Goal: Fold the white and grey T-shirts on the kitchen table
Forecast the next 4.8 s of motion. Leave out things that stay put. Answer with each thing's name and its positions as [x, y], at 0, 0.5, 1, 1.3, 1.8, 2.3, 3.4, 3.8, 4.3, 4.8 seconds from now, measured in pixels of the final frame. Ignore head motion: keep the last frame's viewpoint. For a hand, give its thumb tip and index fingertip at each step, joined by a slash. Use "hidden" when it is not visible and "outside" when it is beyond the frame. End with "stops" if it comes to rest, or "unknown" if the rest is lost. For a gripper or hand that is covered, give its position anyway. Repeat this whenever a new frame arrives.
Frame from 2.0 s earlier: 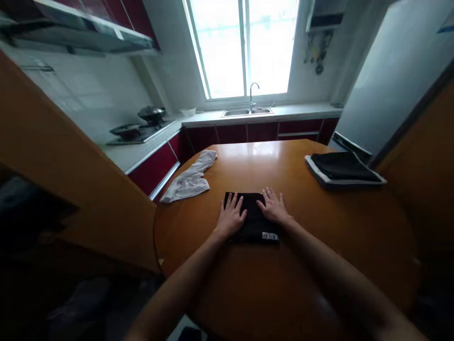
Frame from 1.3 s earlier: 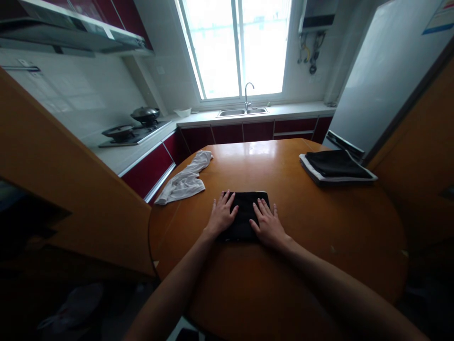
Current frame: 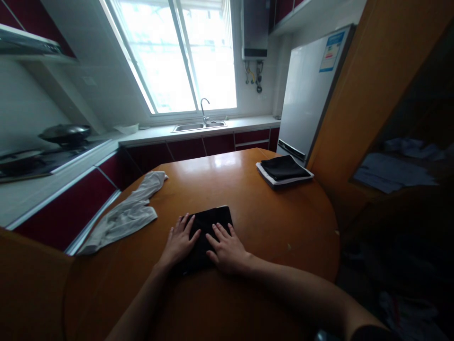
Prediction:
folded black garment with white lettering: [203, 239] [204, 241] [202, 243] [209, 256] [198, 268] [196, 270] [248, 238] [287, 201] [302, 166] [291, 149]
left hand: [196, 230]/[193, 217] [186, 228]/[188, 213] [215, 263]/[221, 241] [205, 267]/[217, 249] [237, 266]/[230, 242] [234, 266]/[230, 247] [227, 249]/[231, 239] [267, 214]/[259, 210] [291, 187]/[278, 178] [276, 159]/[268, 151]
right hand: [206, 254]/[206, 234] [225, 215]/[221, 209] [229, 213]/[227, 215] [243, 241]/[244, 247] [229, 226]/[227, 228] [214, 234]/[221, 232] [252, 212]/[245, 207] [280, 177]/[278, 171] unknown

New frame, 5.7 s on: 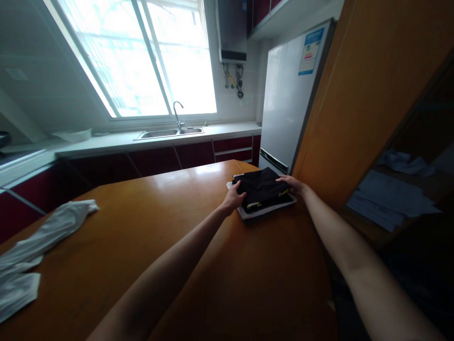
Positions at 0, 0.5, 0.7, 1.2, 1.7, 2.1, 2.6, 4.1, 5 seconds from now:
white T-shirt: [28, 252] [28, 252] [28, 252] [28, 252] [28, 252] [28, 252] [28, 252] [28, 252] [28, 280]
left hand: [248, 193]/[241, 180] [246, 192]/[242, 182] [250, 181]/[247, 173] [257, 187]/[250, 177] [265, 197]/[256, 187] [266, 198]/[257, 187] [253, 186]/[246, 177] [143, 303]/[150, 275] [46, 300]/[50, 278]
right hand: [276, 181]/[273, 179] [275, 182]/[277, 184] [267, 172]/[267, 167] [257, 179]/[260, 173] [267, 189]/[270, 181] [253, 179]/[255, 173] [264, 186]/[265, 180] [158, 296]/[164, 271] [161, 296]/[167, 272]

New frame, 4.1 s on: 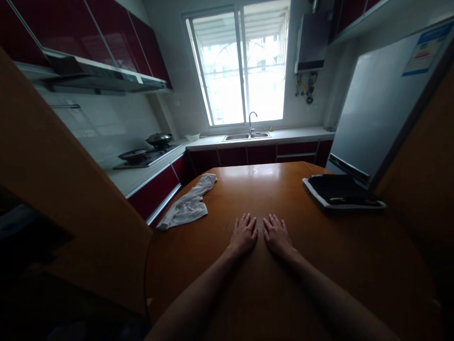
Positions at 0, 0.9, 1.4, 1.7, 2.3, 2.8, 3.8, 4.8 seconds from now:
white T-shirt: [189, 203] [189, 205] [219, 210] [243, 226] [236, 236] [246, 253] [248, 255] [243, 244]
left hand: [257, 229]/[256, 217] [215, 210]/[213, 201] [247, 226]/[244, 221] [262, 236]/[266, 235] [201, 214]/[204, 213] [243, 219]/[242, 203] [249, 219]/[250, 203] [218, 180]/[216, 182]
right hand: [264, 229]/[263, 219] [266, 230]/[265, 220] [269, 226]/[266, 220] [275, 222]/[269, 218] [264, 237]/[259, 240] [265, 232]/[261, 234] [254, 213]/[254, 217] [254, 219]/[256, 217]

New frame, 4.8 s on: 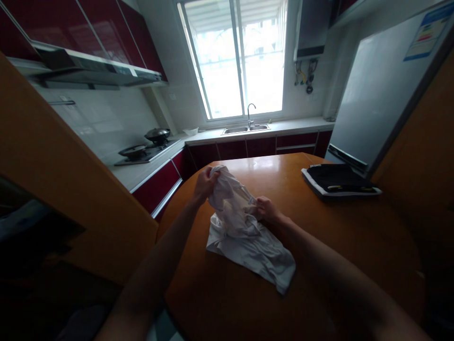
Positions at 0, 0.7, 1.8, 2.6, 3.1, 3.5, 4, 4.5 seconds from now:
white T-shirt: [245, 233] [249, 232] [244, 231] [236, 214] [236, 214] [239, 214] [249, 216] [252, 221]
left hand: [219, 172]/[218, 174] [228, 188]/[226, 186] [243, 202]/[247, 202] [221, 208]/[226, 203] [219, 217]/[221, 210] [224, 221]/[223, 211] [227, 226]/[227, 216] [204, 214]/[203, 210]
right hand: [255, 208]/[257, 207] [277, 183]/[278, 186] [264, 256]/[258, 255] [254, 233]/[252, 228] [282, 206]/[280, 200] [257, 217]/[258, 214] [261, 233]/[263, 225] [313, 247]/[310, 241]

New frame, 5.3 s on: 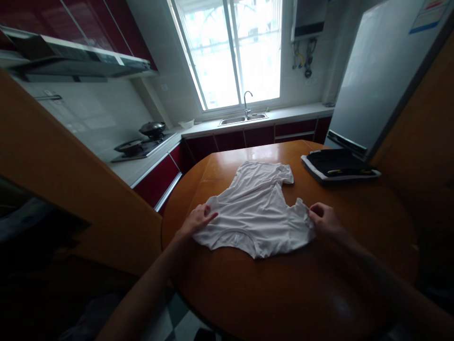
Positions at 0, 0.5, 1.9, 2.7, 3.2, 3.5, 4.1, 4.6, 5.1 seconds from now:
white T-shirt: [257, 209] [260, 211] [258, 228] [262, 218] [259, 214] [261, 217] [261, 215] [260, 215] [263, 222]
left hand: [217, 214]/[211, 211] [197, 210]/[197, 212] [228, 178]/[225, 178] [235, 159]/[230, 159] [227, 156]/[224, 154] [231, 159]/[226, 158] [226, 171]/[228, 168] [222, 230]/[227, 213] [227, 211]/[229, 200]
right hand: [308, 211]/[309, 214] [335, 215]/[336, 216] [288, 167]/[287, 169] [288, 153]/[289, 151] [285, 152]/[284, 146] [284, 154]/[284, 151] [285, 157]/[282, 153] [312, 226]/[307, 208] [300, 215]/[296, 203]

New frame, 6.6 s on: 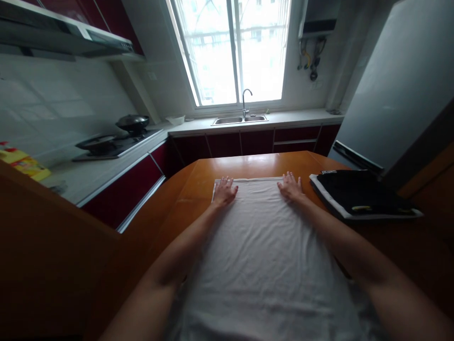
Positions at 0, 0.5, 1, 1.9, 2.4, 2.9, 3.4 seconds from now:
white T-shirt: [262, 254] [261, 256] [261, 270] [258, 273] [255, 275] stops
left hand: [238, 188]/[233, 180] [251, 188]/[247, 178] [242, 207]/[240, 194] [261, 316]/[267, 281] [355, 339]/[359, 302] outside/[354, 297] [351, 324]/[351, 288]
right hand: [278, 183]/[284, 175] [268, 182]/[272, 175] [283, 201]/[283, 190] [366, 278]/[362, 263] [408, 293]/[396, 278] [359, 309]/[349, 274] [372, 310]/[362, 275]

